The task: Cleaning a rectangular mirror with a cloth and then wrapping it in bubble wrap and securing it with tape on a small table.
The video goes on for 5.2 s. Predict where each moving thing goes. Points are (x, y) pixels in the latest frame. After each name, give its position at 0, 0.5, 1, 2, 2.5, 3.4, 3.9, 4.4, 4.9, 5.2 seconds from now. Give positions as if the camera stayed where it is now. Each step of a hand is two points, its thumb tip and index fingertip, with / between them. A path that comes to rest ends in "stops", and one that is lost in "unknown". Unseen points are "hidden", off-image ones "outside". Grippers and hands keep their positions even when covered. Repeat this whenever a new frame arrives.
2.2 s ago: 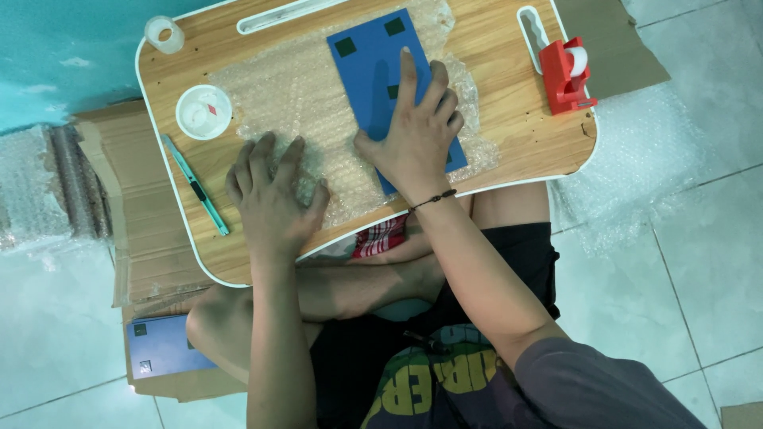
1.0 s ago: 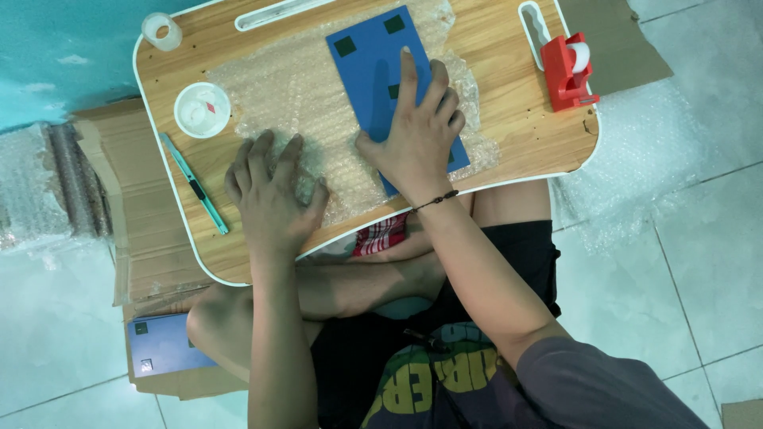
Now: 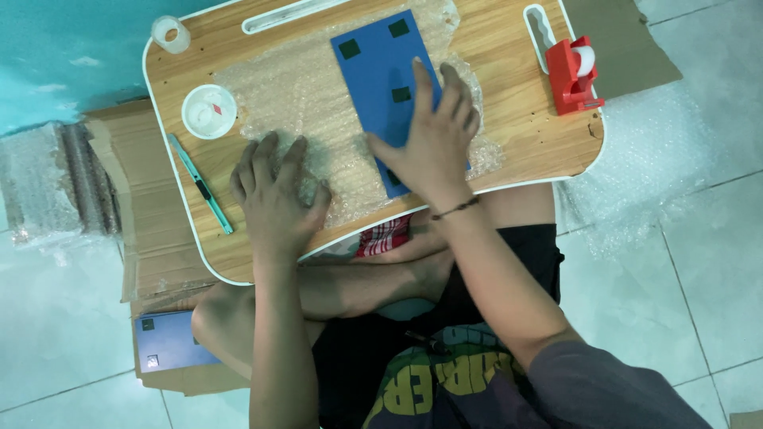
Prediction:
bubble wrap sheet: (352, 119) (352, 119) (352, 119) (353, 121) (347, 124) (350, 130) (347, 128) (344, 132) (350, 100) (350, 100)
red tape dispenser: (573, 75) (573, 75) (573, 75) (573, 75) (573, 75) (573, 75) (573, 75) (573, 75) (570, 82) (578, 106)
left hand: (325, 188)/(303, 145) (321, 186)/(304, 140) (317, 188)/(302, 142) (319, 186)/(296, 146) (321, 189)/(297, 147) (319, 190)/(296, 149) (319, 189)/(295, 149) (313, 195)/(288, 155) (473, 151)/(481, 117) (545, 136)/(565, 86)
right hand: (363, 133)/(419, 59) (473, 151)/(462, 122) (466, 172)/(463, 130) (450, 120)/(480, 69) (450, 148)/(430, 122) (443, 186)/(418, 122) (440, 190)/(418, 122) (431, 194)/(423, 127) (551, 121)/(621, 74) (576, 141)/(612, 92)

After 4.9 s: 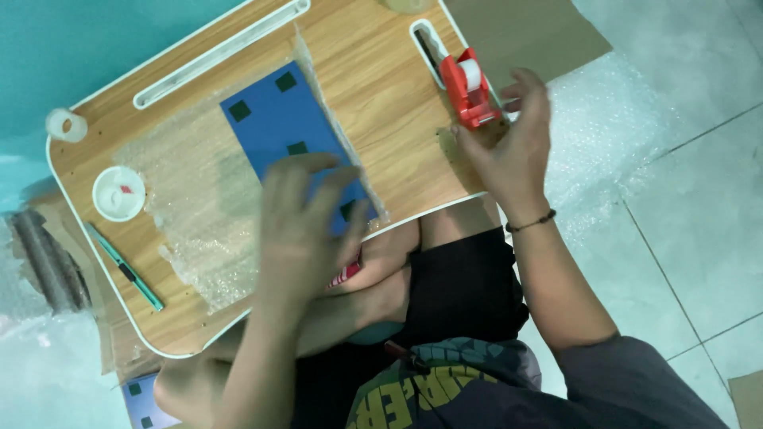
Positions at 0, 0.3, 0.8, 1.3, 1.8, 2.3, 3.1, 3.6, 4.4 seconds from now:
red tape dispenser: (470, 89) (476, 119) stops
piece of clear tape: hidden hidden hidden hidden hidden hidden (514, 121) (505, 57) (517, 58)
left hand: (361, 202)/(355, 171) (444, 163)/(447, 111) (441, 122)/(451, 98) (437, 102)/(448, 96) stops
right hand: (462, 132)/(516, 75) (491, 150)/(512, 95) (494, 101)/(499, 120) (509, 112)/(504, 123) (522, 127)/(519, 138) (525, 130)/(533, 139) (511, 146)/(521, 146) (503, 105)/(508, 57) (515, 125)/(516, 66)

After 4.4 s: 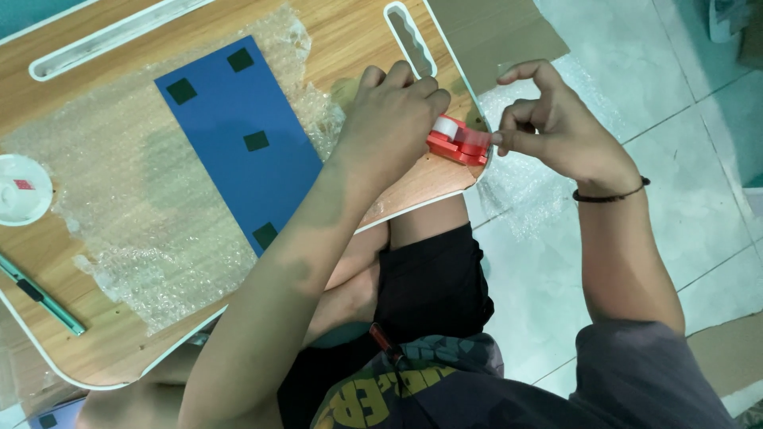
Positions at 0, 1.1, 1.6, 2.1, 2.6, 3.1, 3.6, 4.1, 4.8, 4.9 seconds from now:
red tape dispenser: (454, 137) (459, 138) (456, 138) (455, 137) (454, 138) (455, 136) (458, 141) (474, 109) (464, 123) (464, 123)
piece of clear tape: (503, 75) (503, 104) (504, 111) (513, 114) (512, 116) (512, 115) (570, 133) (538, 110) (408, 231) (397, 240)
piece of clear tape: hidden hidden hidden hidden hidden (492, 147) (510, 146) (503, 131) (348, 270) (336, 276)
left hand: (417, 120)/(430, 108) (421, 123)/(433, 107) (418, 123)/(432, 108) (415, 134)/(432, 114) (416, 132)/(430, 117) (418, 137)/(431, 117) (418, 149)/(448, 112) (428, 162)/(437, 109) (326, 308)/(324, 258) (341, 323)/(341, 268)
right hand: (499, 143)/(502, 83) (507, 156)/(503, 107) (494, 159)/(506, 114) (489, 157)/(512, 115) (487, 154)/(513, 118) (490, 154)/(515, 117) (502, 166)/(573, 133) (469, 135)/(556, 116) (417, 297)/(415, 223) (407, 307)/(405, 232)

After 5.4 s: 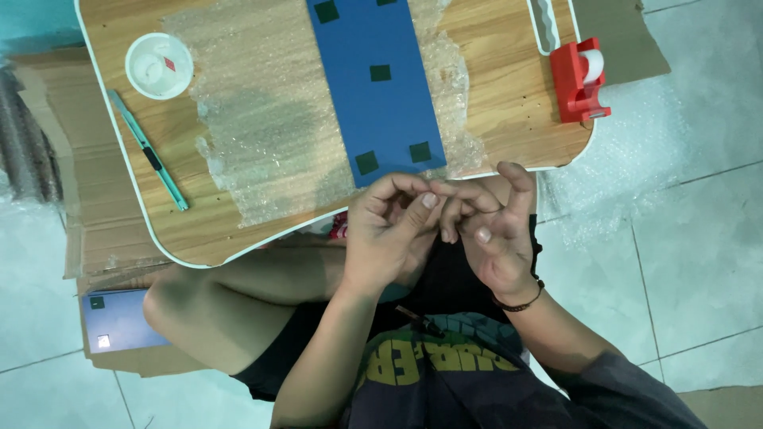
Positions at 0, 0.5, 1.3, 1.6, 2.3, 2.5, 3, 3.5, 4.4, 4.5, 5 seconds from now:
piece of clear tape: (503, 167) (494, 187) (494, 81) (450, 106) (427, 86) (427, 83) (427, 85) (427, 85) (423, 91) stops
piece of clear tape: (432, 188) (431, 184) (364, 147) (366, 147) (388, 143) (404, 132) (411, 128) (413, 131) (399, 136) stops
left hand: (434, 194)/(429, 187) (429, 195)/(423, 199) (352, 154)/(355, 156) (357, 151)/(360, 154) (384, 142)/(381, 148) (408, 135)/(398, 144) (415, 129)/(400, 145) (418, 136)/(394, 151) (397, 141)/(382, 153) stops
right hand: (479, 230)/(504, 161) (454, 219)/(491, 173) (456, 142)/(496, 79) (425, 156)/(449, 106) (420, 159)/(426, 88) (419, 164)/(426, 85) (419, 166)/(428, 85) (417, 167)/(427, 85) (416, 163)/(423, 90) stops

